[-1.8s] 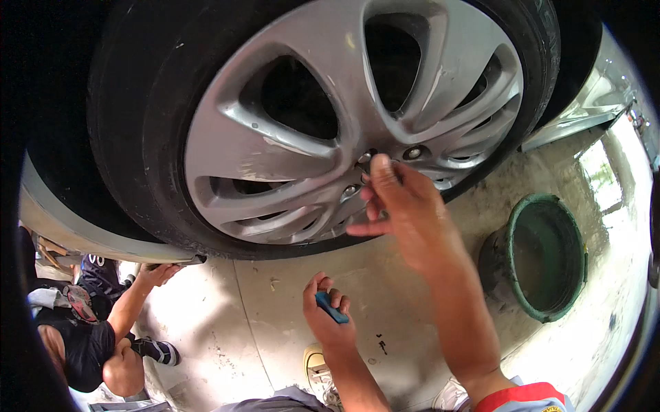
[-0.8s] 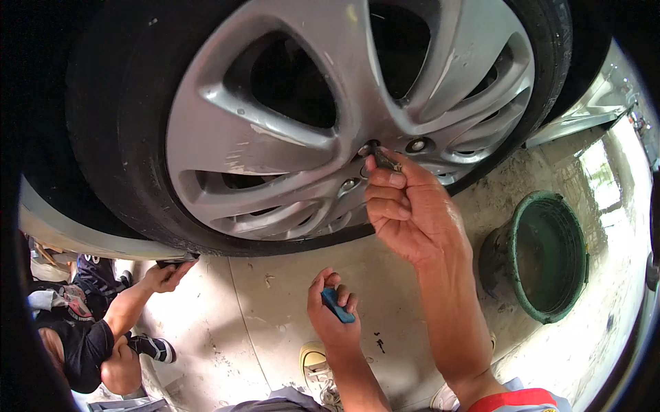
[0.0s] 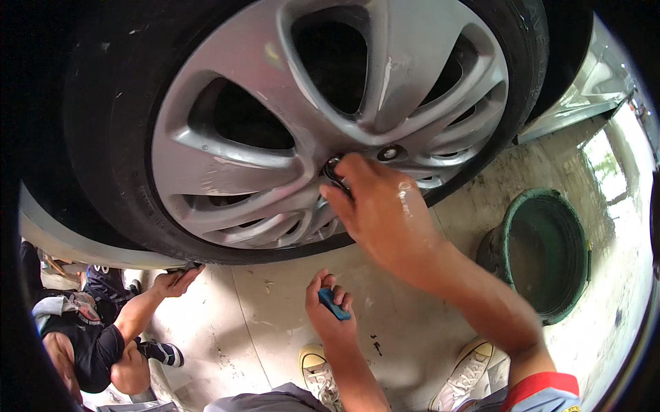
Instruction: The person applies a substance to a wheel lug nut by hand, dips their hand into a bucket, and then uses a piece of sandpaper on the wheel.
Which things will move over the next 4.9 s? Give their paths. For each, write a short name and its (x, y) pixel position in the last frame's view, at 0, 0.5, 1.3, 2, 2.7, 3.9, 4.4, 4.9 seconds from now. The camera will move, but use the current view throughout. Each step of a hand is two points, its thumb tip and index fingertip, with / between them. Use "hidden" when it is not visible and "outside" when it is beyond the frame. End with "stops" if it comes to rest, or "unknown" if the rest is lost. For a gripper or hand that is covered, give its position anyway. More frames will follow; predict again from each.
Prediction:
dark folded sandpaper: (334, 175) (327, 193) (360, 170) (359, 173) (341, 160) (340, 174) (348, 177) (353, 174)
small blue sanding block: (333, 304) (335, 307) (321, 312) (335, 308) stops
left hand: (315, 278)/(324, 273) (317, 281)/(326, 276) (303, 287)/(310, 281) (318, 281)/(326, 275) stops
right hand: (339, 199)/(347, 181) (332, 176)/(317, 200) (353, 165)/(366, 181) (341, 160)/(355, 167) (355, 151)/(346, 160) (342, 165)/(331, 179) (367, 154)/(330, 173) (338, 164)/(340, 174)

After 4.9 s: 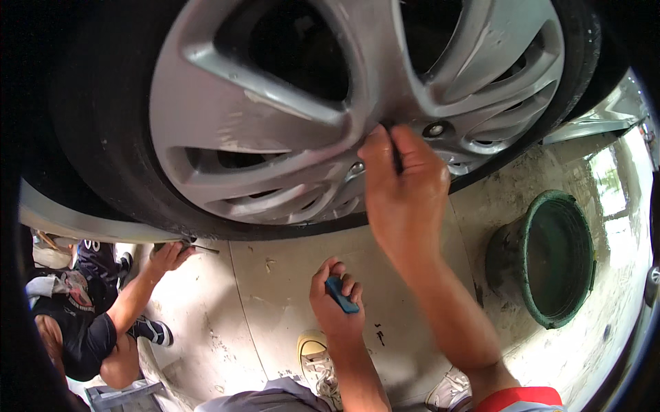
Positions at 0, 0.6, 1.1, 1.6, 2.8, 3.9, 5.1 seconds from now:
dark folded sandpaper: (394, 149) (364, 159) (392, 152) (393, 142) hidden (410, 190) (421, 170)
small blue sanding block: (341, 296) (349, 294) (340, 294) (342, 295) (361, 291) (340, 299) (317, 300)
left hand: (323, 268)/(333, 262) (333, 265)/(342, 258) (324, 265)/(332, 260) (326, 268)/(334, 262) (343, 262)/(350, 259) (321, 273)/(325, 269) (300, 273)/(303, 273)
right hand: (379, 135)/(377, 148) (374, 136)/(345, 161) (376, 144)/(377, 159) (384, 142)/(381, 156) (555, 235)/(551, 232) (408, 184)/(405, 191) (414, 181)/(414, 160)

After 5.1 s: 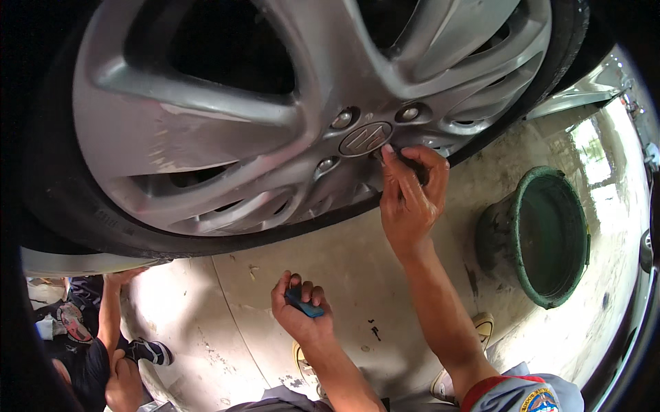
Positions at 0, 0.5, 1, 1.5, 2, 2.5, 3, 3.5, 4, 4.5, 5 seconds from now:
dark folded sandpaper: (397, 158) (386, 154) (391, 166) (381, 157) (382, 157) (381, 159) (388, 169) (398, 170) (391, 170) (391, 174) (403, 170)
small blue sanding block: (304, 303) (307, 299) (305, 302) (314, 301) (311, 300) (313, 300) (318, 300) (313, 302) stops
left hand: (283, 277)/(287, 277) (285, 275)/(290, 275) (282, 279)/(288, 276) (292, 275)/(296, 273) (289, 276)/(294, 274) (291, 275)/(296, 272) (297, 273)/(303, 271) (288, 278)/(295, 273) stops
right hand: (391, 170)/(389, 148) (394, 171)/(389, 145) (399, 180)/(397, 160) (409, 163)/(394, 148) (405, 169)/(391, 149) (394, 172)/(390, 151) (386, 164)/(390, 148) (390, 165)/(389, 161) (382, 163)/(392, 165) (376, 160)/(390, 165) (386, 153)/(397, 160)

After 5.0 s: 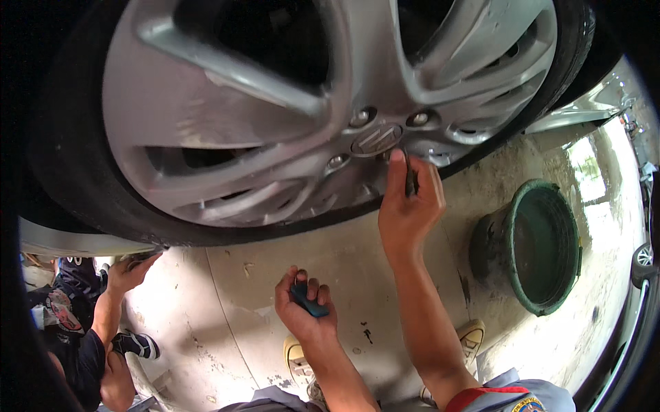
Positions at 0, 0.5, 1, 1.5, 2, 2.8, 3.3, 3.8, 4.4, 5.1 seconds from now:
dark folded sandpaper: (409, 175) (401, 179) hidden hidden hidden hidden (540, 174) hidden hidden hidden
small blue sanding block: (308, 300) (310, 300) (342, 294) (351, 286) (352, 282) (330, 285) (339, 287) (328, 290) (339, 276) (475, 172)
left hand: (286, 273)/(293, 269) (287, 273)/(294, 268) (323, 266)/(331, 264) (331, 257)/(339, 255) (335, 254)/(342, 253) (311, 261)/(318, 257) (317, 259)/(324, 259) (313, 259)/(314, 266) (314, 253)/(319, 254) (473, 130)/(459, 96)
right hand: (394, 157)/(404, 165) (395, 165)/(405, 169) (525, 231)/(526, 222) (520, 255)/(522, 251) (515, 249)/(516, 244) (503, 231)/(499, 227) (539, 168)/(530, 170) (528, 222)/(521, 225) (522, 257)/(522, 251) (496, 256)/(495, 244)

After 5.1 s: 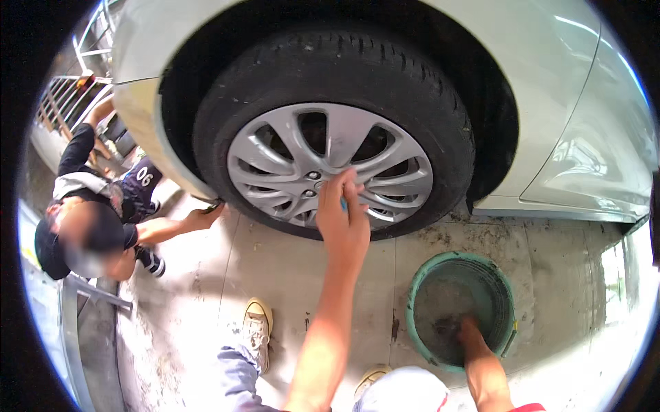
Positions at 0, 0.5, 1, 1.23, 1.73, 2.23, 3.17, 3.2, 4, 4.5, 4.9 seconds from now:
dark folded sandpaper: hidden (432, 169) (435, 203) (436, 220) hidden hidden hidden hidden hidden (280, 222) (289, 221)
small blue sanding block: (344, 205) (335, 202) (328, 200) (289, 201) hidden hidden hidden hidden hidden hidden hidden
left hand: (345, 186)/(346, 171) (363, 163)/(364, 146) (344, 194)/(336, 197) (307, 191)/(306, 195) (354, 308)/(355, 303) (357, 323)/(352, 317) (297, 356)/(293, 340) (296, 356)/(293, 340) (293, 356)/(288, 338) (295, 362)/(288, 342) (296, 368)/(291, 348)
right hand: (450, 325)/(457, 317) (445, 173)/(429, 171) (469, 297)/(465, 295) (446, 208)/(436, 209) (507, 279)/(500, 279) (502, 318)/(509, 315) (290, 242)/(293, 220) (289, 239)/(292, 218) (274, 246)/(286, 220) (276, 232)/(288, 211) (279, 234)/(293, 218)

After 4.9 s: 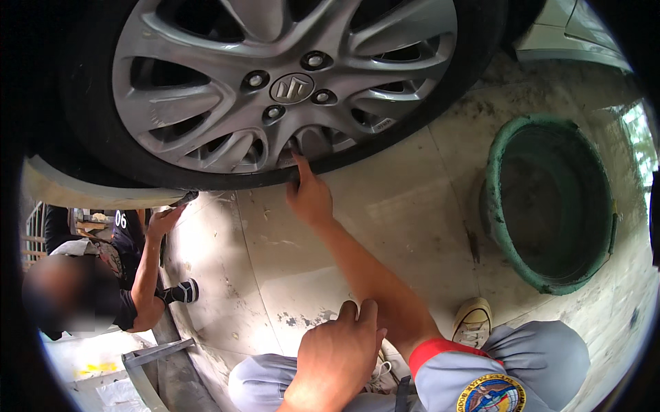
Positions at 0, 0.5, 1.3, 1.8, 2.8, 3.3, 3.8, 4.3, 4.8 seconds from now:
dark folded sandpaper: (294, 160) (287, 166) (285, 162) (293, 151) (291, 159) (285, 160) (311, 181) (291, 184) (315, 196)
small blue sanding block: hidden hidden hidden hidden hidden hidden (247, 271) (253, 236) (287, 237)
left hand: (379, 336)/(363, 313) (374, 326)/(358, 303) (388, 330)/(376, 303) (385, 327)/(372, 296) (383, 332)/(374, 296) (351, 307)/(339, 276) (240, 220)/(240, 209) (278, 208)/(277, 204) (320, 225)/(309, 224)
right hand: (290, 180)/(298, 154) (282, 177)/(283, 156) (286, 191)/(286, 150) (288, 163)/(291, 153) (282, 171)/(280, 156) (282, 174)/(280, 167) (322, 184)/(316, 176) (322, 167)/(327, 170) (315, 192)/(330, 159)

